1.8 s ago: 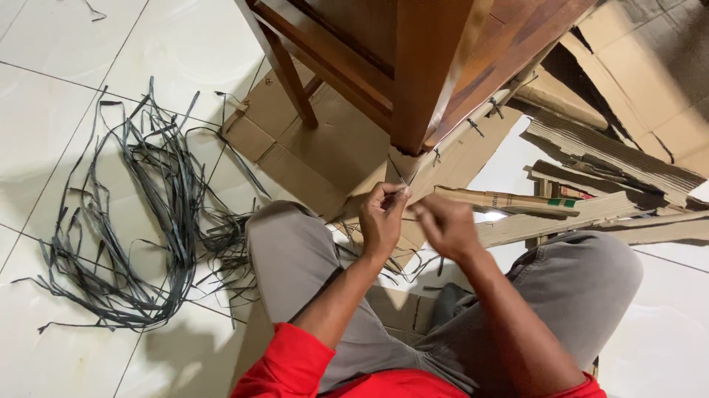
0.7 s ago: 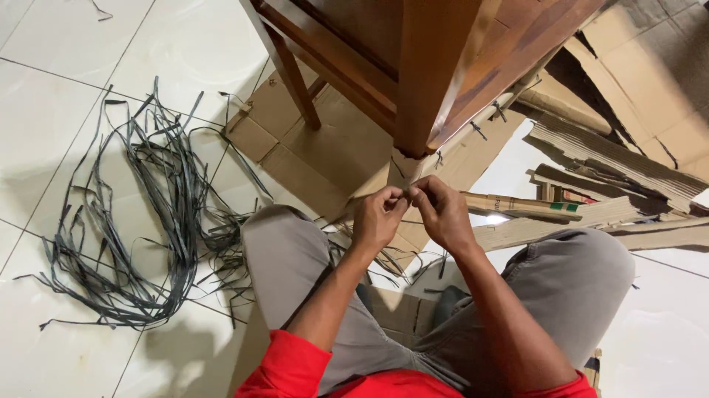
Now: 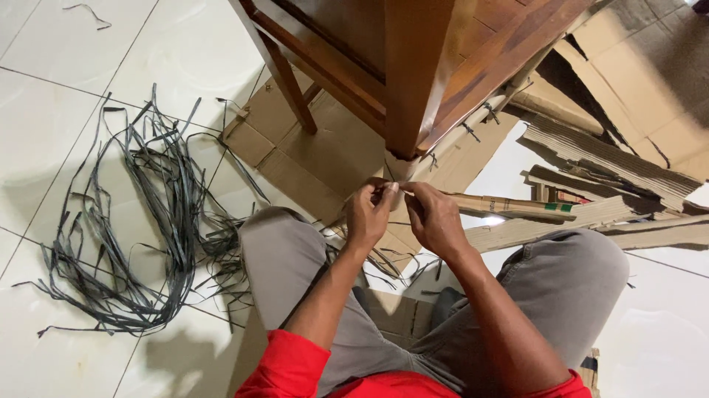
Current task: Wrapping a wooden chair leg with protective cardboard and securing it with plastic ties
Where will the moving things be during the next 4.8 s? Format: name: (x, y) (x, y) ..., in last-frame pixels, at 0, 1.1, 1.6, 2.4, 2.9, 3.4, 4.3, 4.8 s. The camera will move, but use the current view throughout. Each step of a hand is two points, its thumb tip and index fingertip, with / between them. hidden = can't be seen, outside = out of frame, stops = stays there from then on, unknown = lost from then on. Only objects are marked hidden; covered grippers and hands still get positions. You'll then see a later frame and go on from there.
left hand: (393, 188)/(392, 193) (396, 183)/(393, 190) (382, 176)/(388, 176) (394, 181)/(392, 190) (398, 199)/(394, 192) (385, 183)/(383, 191) (389, 200)/(400, 201) (389, 187)/(394, 187)
right hand: (409, 203)/(400, 189) (401, 199)/(398, 188) (401, 190)/(402, 192) (402, 194)/(401, 190) (405, 194)/(404, 192) (414, 193)/(417, 189) (421, 189)/(412, 182) (427, 191)/(413, 187)

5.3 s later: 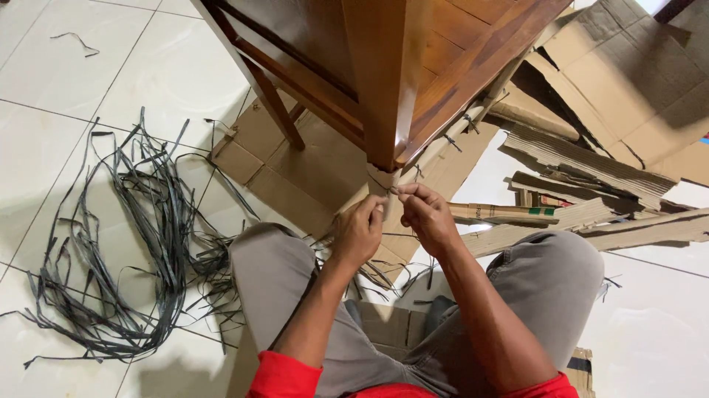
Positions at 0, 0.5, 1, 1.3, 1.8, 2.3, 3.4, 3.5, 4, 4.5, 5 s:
left hand: (378, 208)/(388, 203) (384, 208)/(388, 207) (379, 200)/(389, 190) (378, 199)/(390, 189) (379, 194)/(385, 189) (378, 194)/(384, 188) (383, 192)/(381, 188) (382, 192)/(378, 189) (381, 195)/(380, 192) (372, 194)/(369, 198) (373, 189)/(367, 195)
right hand: (403, 199)/(396, 190) (392, 205)/(384, 195) (390, 198)/(386, 196) (390, 197)/(386, 193) (389, 194)/(390, 190) (389, 194)/(389, 192) (391, 193)/(389, 190) (391, 194)/(388, 189) (389, 196)/(386, 191) (401, 194)/(402, 191) (399, 200)/(400, 202)

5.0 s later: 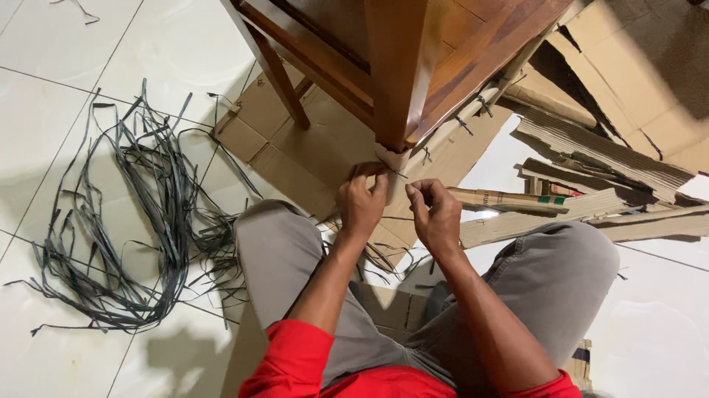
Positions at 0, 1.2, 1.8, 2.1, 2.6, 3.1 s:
short black plastic tie: (394, 171) (395, 166) (395, 161) stops
long thin black plastic tie: (401, 218) (401, 218) (401, 218) (416, 208) (386, 232) (399, 216)
left hand: (383, 176)/(376, 181) (401, 175)/(402, 176) (396, 175)/(395, 176) (401, 188)/(398, 182) (375, 195)/(383, 189) (374, 213)/(381, 208)
right hand: (410, 187)/(411, 190) (393, 203)/(397, 203) (422, 216)/(424, 213) (421, 236)/(422, 227) (393, 241)/(390, 241) (406, 207)/(405, 209)

